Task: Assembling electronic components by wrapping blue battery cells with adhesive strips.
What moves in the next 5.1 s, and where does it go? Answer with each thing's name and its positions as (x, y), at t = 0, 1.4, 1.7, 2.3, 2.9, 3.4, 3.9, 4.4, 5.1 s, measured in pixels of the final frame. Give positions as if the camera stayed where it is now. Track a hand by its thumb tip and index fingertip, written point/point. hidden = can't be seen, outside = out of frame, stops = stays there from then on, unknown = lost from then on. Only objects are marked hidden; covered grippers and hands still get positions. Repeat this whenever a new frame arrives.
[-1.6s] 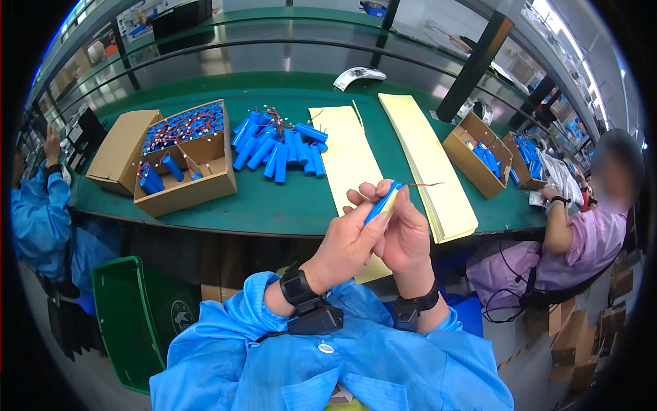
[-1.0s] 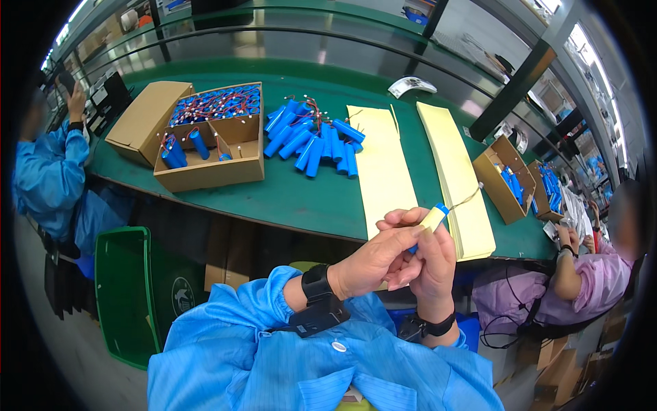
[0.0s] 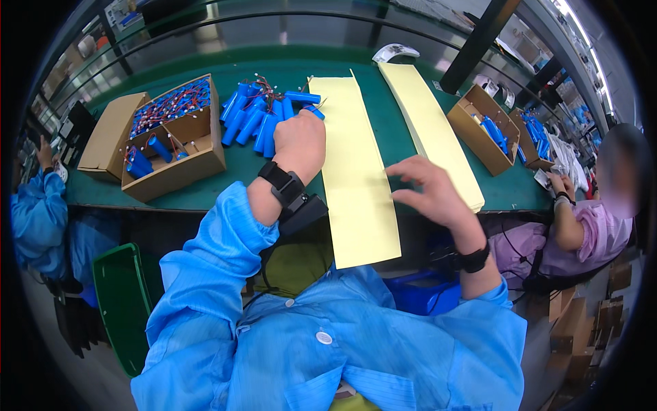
blue battery cell: hidden (363, 177) (361, 180) (362, 177) (372, 177) (395, 210) (500, 119) hidden hidden
blue battery cell: (299, 130) (299, 130) (299, 130) (299, 130) (299, 130) (299, 130) (299, 130) (300, 131) (347, 176)
yellow adhesive strip: hidden (378, 182) (375, 182) (370, 183) (383, 195) (398, 208) hidden hidden hidden
left hand: (311, 135)/(304, 128) (363, 181)/(372, 168) (352, 169)/(372, 172) (352, 169)/(373, 170) (376, 189)/(376, 172) (390, 205)/(411, 207) (299, 144)/(296, 143) (305, 112)/(309, 126) (353, 177)/(347, 188)
right hand: (399, 191)/(395, 170) (387, 171)/(392, 168) (384, 171)/(391, 167) (380, 174)/(387, 171) (382, 177)/(369, 162) (419, 200)/(383, 198) (498, 119)/(499, 116) (416, 176)/(411, 160) (387, 193)/(390, 190)

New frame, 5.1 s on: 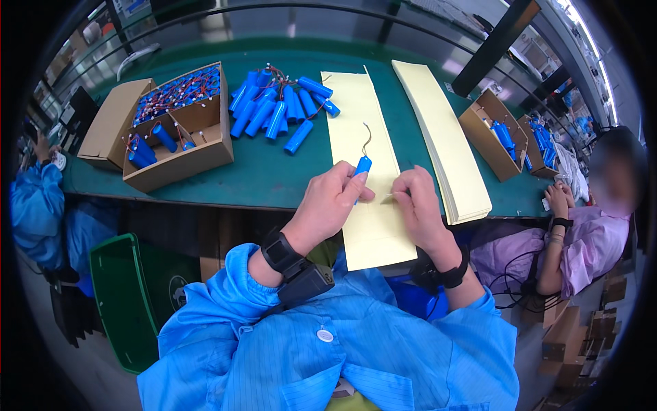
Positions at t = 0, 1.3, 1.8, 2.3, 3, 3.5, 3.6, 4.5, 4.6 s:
blue battery cell: (360, 175) (350, 170) (406, 224) (513, 131) hidden hidden hidden hidden hidden
blue battery cell: (299, 137) (299, 137) (299, 137) (307, 132) (352, 166) (343, 159) (342, 157) (352, 168) (349, 170)
yellow adhesive strip: (389, 198) (359, 171) (405, 220) hidden hidden hidden hidden hidden hidden
yellow adhesive strip: hidden hidden hidden hidden hidden (381, 188) (390, 182) (372, 173) (368, 174)
left hand: (365, 175)/(358, 186) (359, 178)/(363, 177) (404, 221)/(424, 228) (303, 141)/(296, 134) (353, 165)/(357, 171) (347, 157)/(350, 163) (346, 153)/(349, 160) (348, 160)/(364, 168) (346, 161)/(364, 168)
right hand: (398, 193)/(401, 190) (387, 167)/(401, 139) (437, 217)/(388, 203) (514, 132)/(515, 131) (378, 195)/(383, 189) (394, 188)/(395, 190) (401, 180)/(402, 182) (381, 162)/(388, 160) (378, 163)/(383, 161)

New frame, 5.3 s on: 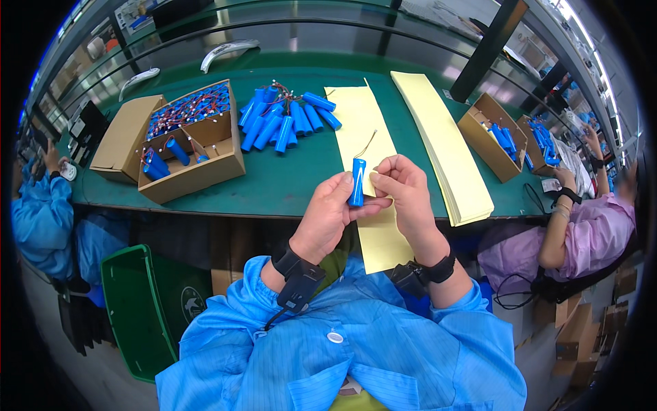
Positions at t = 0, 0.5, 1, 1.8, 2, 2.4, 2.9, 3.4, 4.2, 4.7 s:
blue battery cell: (357, 182) (357, 178) (413, 206) hidden hidden hidden hidden hidden hidden hidden
blue battery cell: (283, 135) (283, 135) (283, 135) (300, 150) (304, 154) (313, 161) (353, 179) (350, 189) stops
yellow adhesive strip: (370, 183) (369, 177) (414, 204) hidden hidden hidden hidden hidden hidden hidden
yellow adhesive strip: hidden hidden hidden hidden hidden hidden hidden (406, 182) (359, 186) (355, 186)
left hand: (350, 170)/(373, 176) (372, 188)/(374, 191) (395, 197)/(431, 216) (305, 109)/(289, 107) (300, 103)/(284, 108) (315, 139)/(324, 144) (359, 173)/(359, 178) (359, 169)/(361, 179) (348, 165)/(355, 173) (352, 174)/(353, 174)
right hand: (374, 173)/(381, 172) (406, 162)/(425, 132) (438, 184)/(400, 196) (435, 173)/(433, 160) (380, 204)/(381, 192) (379, 200)/(383, 197) (382, 195)/(387, 192) (413, 176)/(415, 167) (367, 172)/(371, 172) (361, 171)/(367, 170)

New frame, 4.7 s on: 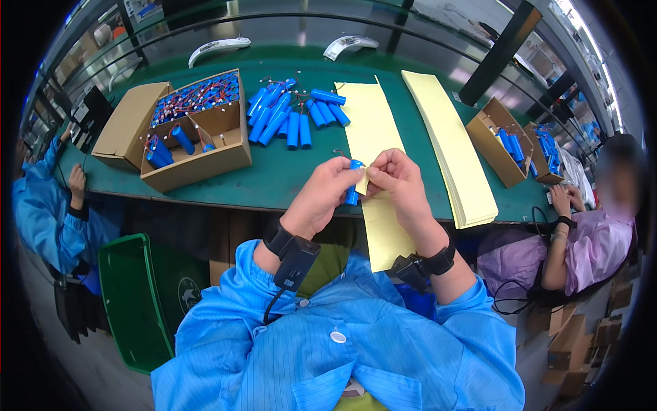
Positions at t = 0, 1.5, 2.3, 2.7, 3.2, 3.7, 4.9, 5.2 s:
blue battery cell: (354, 182) (373, 187) (363, 192) (360, 200) (361, 201) (366, 197) (412, 230) (511, 136)
yellow adhesive strip: (362, 183) (383, 190) (374, 214) (382, 216) (373, 201) (377, 194) (418, 218) hidden
left hand: (360, 171)/(361, 171) (381, 183)/(375, 203) (365, 171)/(373, 201) (359, 173)/(372, 204) (358, 172)/(377, 198) (377, 206)/(374, 213) (400, 228)/(416, 229) (367, 136)/(364, 119)
right hand: (370, 168)/(376, 168) (388, 194)/(389, 186) (380, 219)/(387, 217) (393, 210)/(397, 206) (387, 194)/(382, 198) (383, 199)/(386, 179) (428, 228)/(401, 221) (508, 135)/(506, 129)

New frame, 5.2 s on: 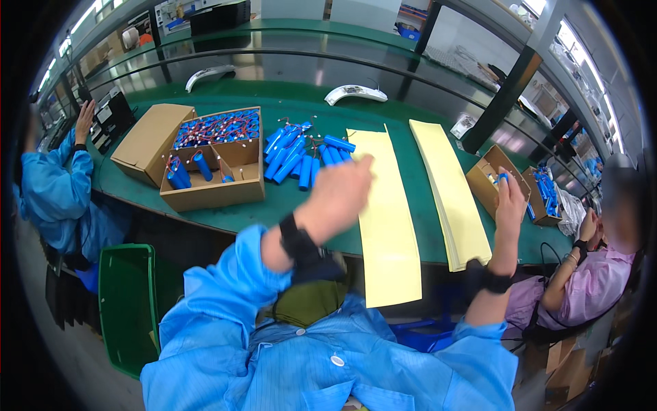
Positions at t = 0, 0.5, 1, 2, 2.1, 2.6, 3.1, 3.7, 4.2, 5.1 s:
blue battery cell: (340, 144) (355, 139) (328, 84) (361, 217) (362, 216) (361, 215) (366, 226) (367, 228) (400, 247) (502, 182)
yellow adhesive strip: hidden hidden hidden hidden (374, 229) (400, 224) (377, 227) (374, 227) (402, 243) hidden
left hand: (369, 181)/(367, 165) (344, 140)/(351, 128) (338, 89)/(323, 82) (362, 218)/(354, 215) (364, 225)/(355, 219) (362, 214)/(373, 213) (364, 221)/(378, 229) (374, 232)/(378, 236) (396, 248)/(405, 252) (349, 158)/(340, 155)
right hand: (502, 179)/(501, 173) (499, 186)/(504, 182) (392, 260)/(391, 242) (376, 239)/(380, 229) (378, 237)/(383, 227) (411, 214)/(413, 211) (388, 215)/(392, 211) (382, 219)/(389, 214) (406, 237)/(379, 226) (505, 185)/(510, 179)

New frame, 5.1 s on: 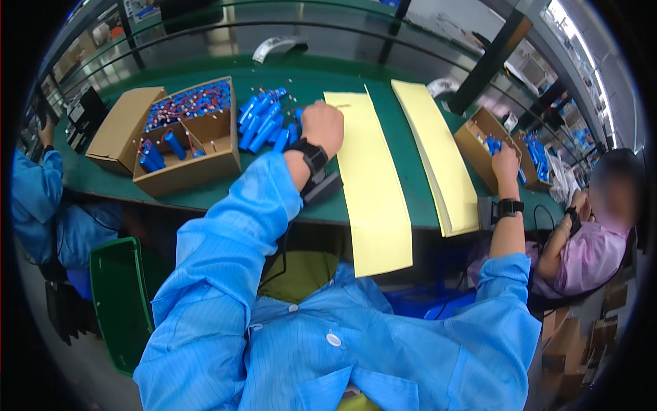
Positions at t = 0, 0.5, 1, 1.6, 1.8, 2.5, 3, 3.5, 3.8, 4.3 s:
blue battery cell: (334, 121) (337, 121) (367, 174) (375, 153) (359, 129) (358, 137) (389, 179) (385, 178) (382, 179) (378, 176)
yellow adhesive backing sheet: (371, 175) (385, 173) (385, 179) (390, 178) (388, 175) (375, 162) (374, 150) stops
yellow adhesive strip: hidden hidden hidden hidden hidden hidden hidden (410, 197) (398, 188) (385, 178)
left hand: (334, 123)/(325, 120) (340, 130)/(332, 135) (369, 183)/(360, 174) (380, 152)/(378, 161) (364, 134)/(359, 145) (355, 138)/(340, 141) (389, 184)/(383, 192) (384, 182)/(378, 190) (377, 172)/(387, 184) (375, 169)/(386, 184)
right hand: (497, 151)/(502, 145) (407, 232)/(412, 217) (408, 207)/(416, 200) (386, 160)/(386, 159) (392, 190)/(395, 168) (398, 212)/(402, 191) (403, 198)/(406, 191) (421, 199)/(425, 196) (405, 179)/(411, 176) (391, 171)/(396, 168)

